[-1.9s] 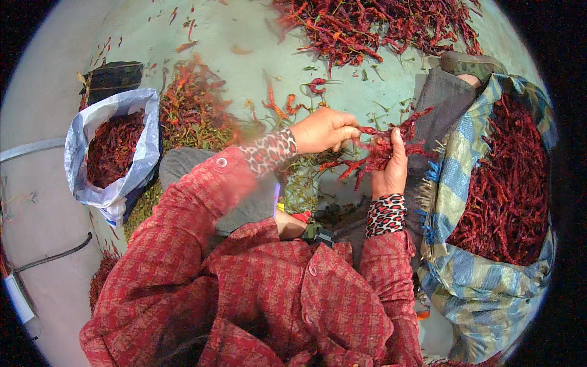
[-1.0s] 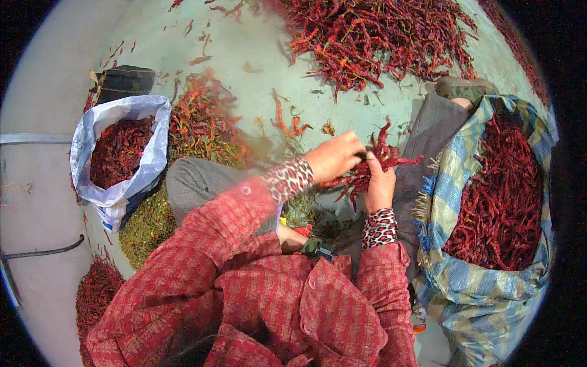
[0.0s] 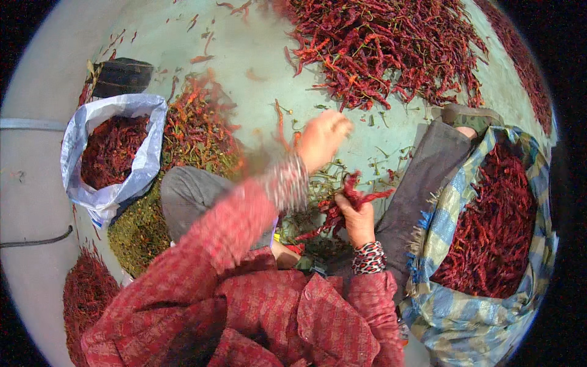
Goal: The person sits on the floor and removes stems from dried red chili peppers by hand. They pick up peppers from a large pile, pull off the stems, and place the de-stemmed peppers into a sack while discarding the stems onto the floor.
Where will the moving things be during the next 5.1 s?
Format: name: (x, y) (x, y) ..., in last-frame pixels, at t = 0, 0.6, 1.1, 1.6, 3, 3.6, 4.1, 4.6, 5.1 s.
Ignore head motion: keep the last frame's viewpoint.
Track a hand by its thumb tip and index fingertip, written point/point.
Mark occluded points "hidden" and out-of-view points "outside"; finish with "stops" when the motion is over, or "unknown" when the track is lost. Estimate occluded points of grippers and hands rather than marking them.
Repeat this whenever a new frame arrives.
bunch of dried red chilies: (347, 204) (364, 192) (366, 191) (352, 194) (360, 194) (362, 190) (371, 190) (371, 187) (338, 195)
dried red chili: hidden hidden (333, 91) (346, 159) hidden hidden hidden hidden hidden
dried red chili: hidden hidden hidden hidden (331, 137) (342, 189) hidden hidden hidden
left hand: (351, 136)/(348, 137) (316, 128)/(315, 123) (335, 114)/(337, 106) (322, 171)/(323, 161) (311, 151)/(312, 141) (330, 197)/(332, 192) (325, 119)/(331, 114) (284, 119)/(283, 109) (313, 182)/(315, 176)
right hand: (342, 196)/(341, 192) (368, 176)/(364, 177) (370, 178)/(365, 179) (346, 180)/(343, 178) (357, 179)/(353, 181) (362, 181)/(360, 178) (372, 176)/(370, 175) (372, 174)/(368, 176) (330, 190)/(329, 185)

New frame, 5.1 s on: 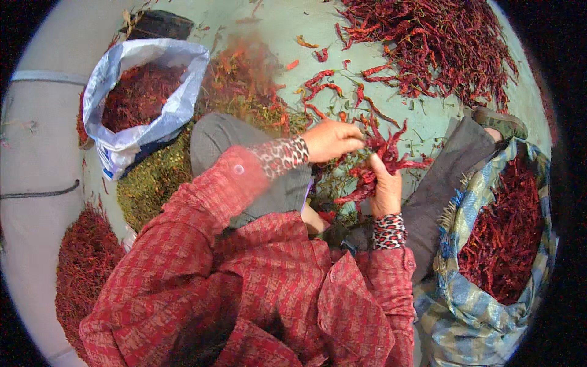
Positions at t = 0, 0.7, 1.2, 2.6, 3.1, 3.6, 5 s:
bunch of dried red chilies: (382, 162) (391, 165) (399, 162) (372, 158) (370, 136) (374, 142) (376, 136)
left hand: (359, 146)/(360, 142) (357, 165)/(360, 157) (343, 75)/(342, 72) (332, 91)/(332, 85) (369, 111)/(370, 106) (360, 110)/(359, 114) (348, 136)/(349, 130)
right hand: (375, 156)/(373, 152) (408, 149)/(396, 140) (398, 148)/(392, 153) (369, 148)/(370, 143) (364, 123)/(370, 115) (362, 136)/(364, 128) (373, 127)/(377, 121)

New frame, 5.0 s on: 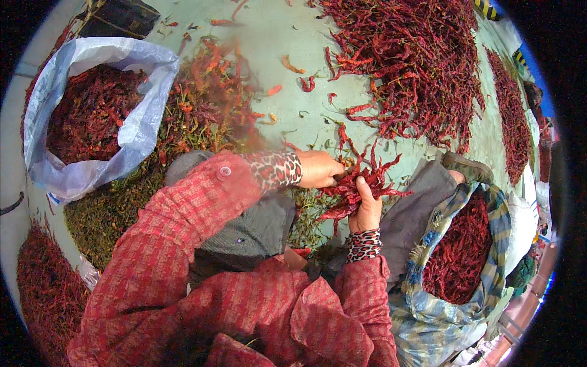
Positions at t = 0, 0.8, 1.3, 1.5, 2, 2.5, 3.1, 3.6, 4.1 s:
bunch of dried red chilies: (360, 187) (370, 202) (371, 192) (365, 187) (365, 209) (354, 208) hidden hidden hidden
small folded dark red chili: (307, 84) (307, 84) (307, 84) (307, 84) (307, 84) (307, 84) (333, 125) (351, 156) hidden
left hand: (334, 185)/(333, 176) (347, 68)/(346, 63) (335, 115)/(328, 113) (347, 169)/(340, 162) (377, 175)/(374, 183) (346, 144)/(343, 139) (310, 76)/(308, 73) (361, 160)/(361, 159) (365, 163)/(361, 160)
right hand: (360, 179)/(362, 171) (368, 198)/(367, 190) (370, 188)/(368, 179) (364, 183)/(365, 172) (371, 206)/(362, 191) (357, 200)/(351, 189) (487, 276)/(490, 271) (359, 168)/(360, 157) (352, 175)/(352, 171)

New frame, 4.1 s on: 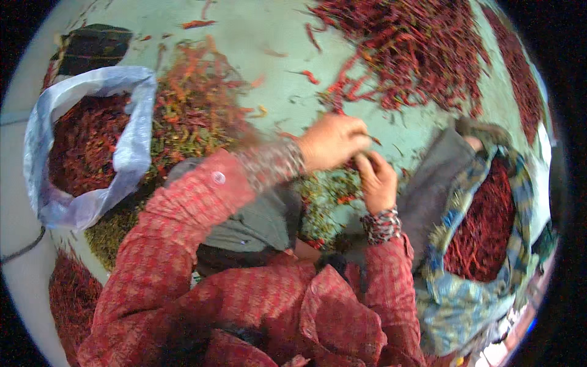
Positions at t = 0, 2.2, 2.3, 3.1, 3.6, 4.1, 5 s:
handful of dried red chilies: hidden (392, 174) (395, 174) (404, 173) (365, 195) (380, 208) (386, 195)
long thin red chili: hidden (397, 159) (404, 162) (420, 164) hidden hidden hidden
left hand: (364, 144)/(360, 141) (371, 161)/(367, 155) (376, 165)/(372, 159) (365, 104)/(360, 96) (362, 187)/(357, 182) (319, 161)/(312, 150) (320, 110)/(315, 102)
right hand: (355, 158)/(355, 153) (397, 157)/(392, 157) (402, 158)/(397, 158) (407, 159)/(402, 157) (354, 194)/(358, 188) (392, 195)/(384, 196) (392, 183)/(388, 180)

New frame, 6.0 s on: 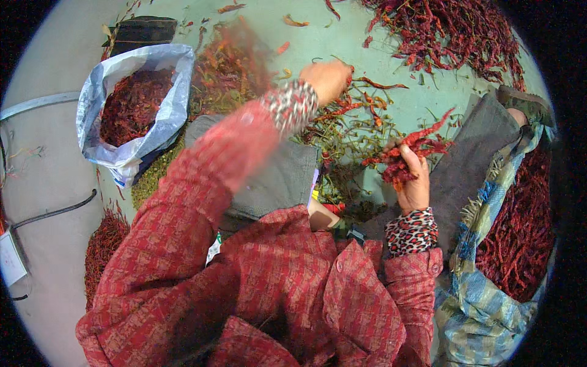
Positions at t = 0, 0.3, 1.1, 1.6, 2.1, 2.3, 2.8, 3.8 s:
handful of dried red chilies: (407, 157) (408, 160) (424, 163) (427, 164) (419, 160) (409, 158) (424, 156) (431, 158)
long bright red chili: (427, 131) (427, 134) (446, 132) (448, 137) (433, 130) (422, 127) hidden hidden
dried red chili: hidden hidden hidden hidden (391, 67) (405, 118) (419, 140) hidden
left hand: (343, 88)/(347, 80) (335, 69)/(333, 62) (373, 173)/(377, 168) (352, 134)/(350, 131) (374, 78)/(372, 72) (381, 129)/(382, 120) (400, 140)/(398, 143) (384, 96)/(379, 92)
right hand: (406, 149)/(402, 143) (402, 145)/(400, 146) (426, 146)/(418, 150) (424, 148)/(418, 149) (418, 142)/(411, 146) (409, 138)/(403, 141) (416, 144)/(413, 146) (431, 139)/(425, 143)

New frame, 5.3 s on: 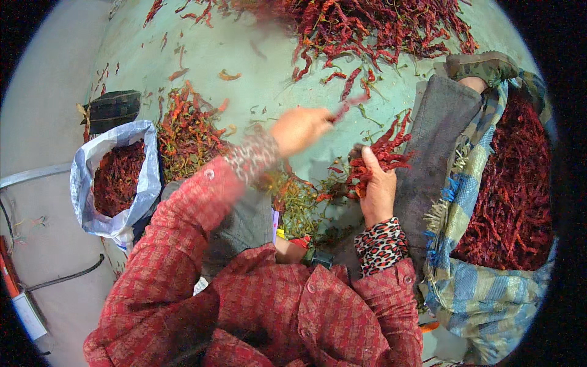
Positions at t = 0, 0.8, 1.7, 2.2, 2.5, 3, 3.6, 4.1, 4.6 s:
handful of dried red chilies: (378, 163) (380, 161) (352, 164) (367, 159) (369, 159) (360, 165) (377, 158) stops
dried red chili: hidden hidden hidden hidden (309, 72) (346, 160) hidden hidden hidden
left hand: (327, 129)/(327, 120) (354, 74)/(347, 70) (332, 146)/(337, 148) (325, 58)/(324, 54) (306, 94)/(303, 88) (324, 173)/(326, 162) (336, 68)/(326, 65) (318, 113)/(316, 108) (329, 86)/(322, 80)
right hand: (369, 149)/(369, 147) (367, 152)/(366, 152) (342, 172)/(344, 163) (352, 159)/(353, 152) (356, 153)/(356, 150) (346, 158)/(346, 157) (363, 154)/(364, 147) (363, 149)/(364, 148) (360, 153)/(360, 149)

